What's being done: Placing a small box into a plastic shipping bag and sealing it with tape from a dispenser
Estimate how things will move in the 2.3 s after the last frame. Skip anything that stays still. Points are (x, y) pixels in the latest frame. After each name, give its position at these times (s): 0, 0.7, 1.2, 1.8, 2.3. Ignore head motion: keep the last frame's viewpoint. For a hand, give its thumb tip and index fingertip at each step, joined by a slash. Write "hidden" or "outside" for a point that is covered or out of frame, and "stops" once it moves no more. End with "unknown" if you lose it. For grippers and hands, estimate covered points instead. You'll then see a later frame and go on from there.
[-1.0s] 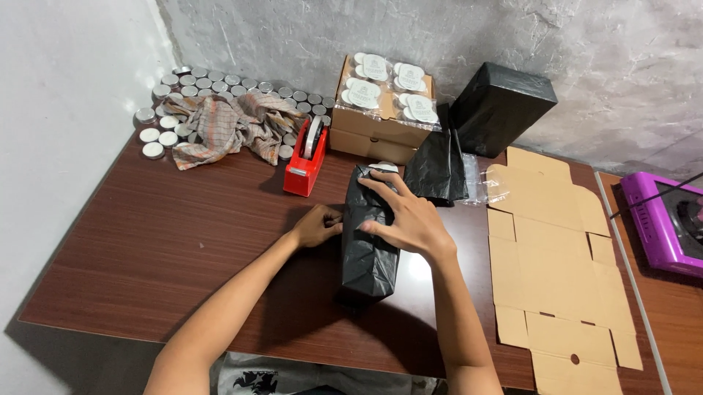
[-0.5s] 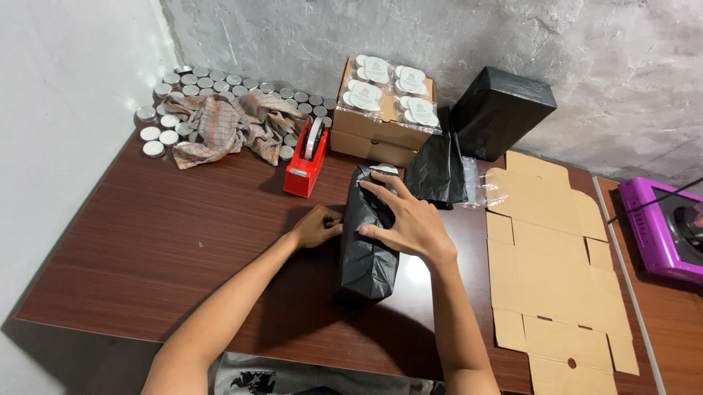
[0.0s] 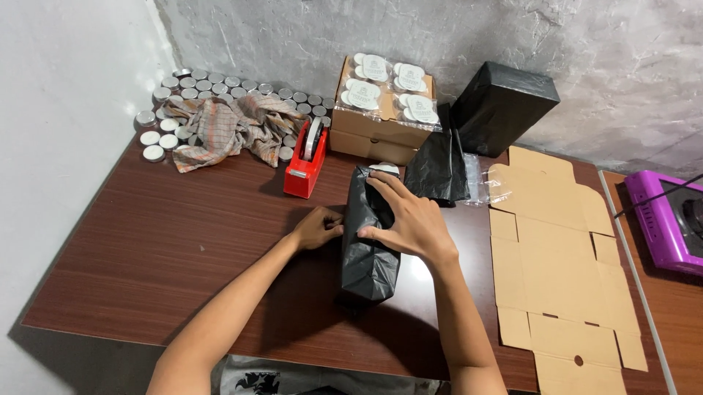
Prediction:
left hand: (352, 229)/(327, 230) (351, 212)/(362, 174) (363, 234)/(361, 184) stops
right hand: (355, 231)/(369, 182) (362, 223)/(373, 179) (363, 221)/(372, 179) (370, 210)/(377, 178) (369, 210)/(378, 175)

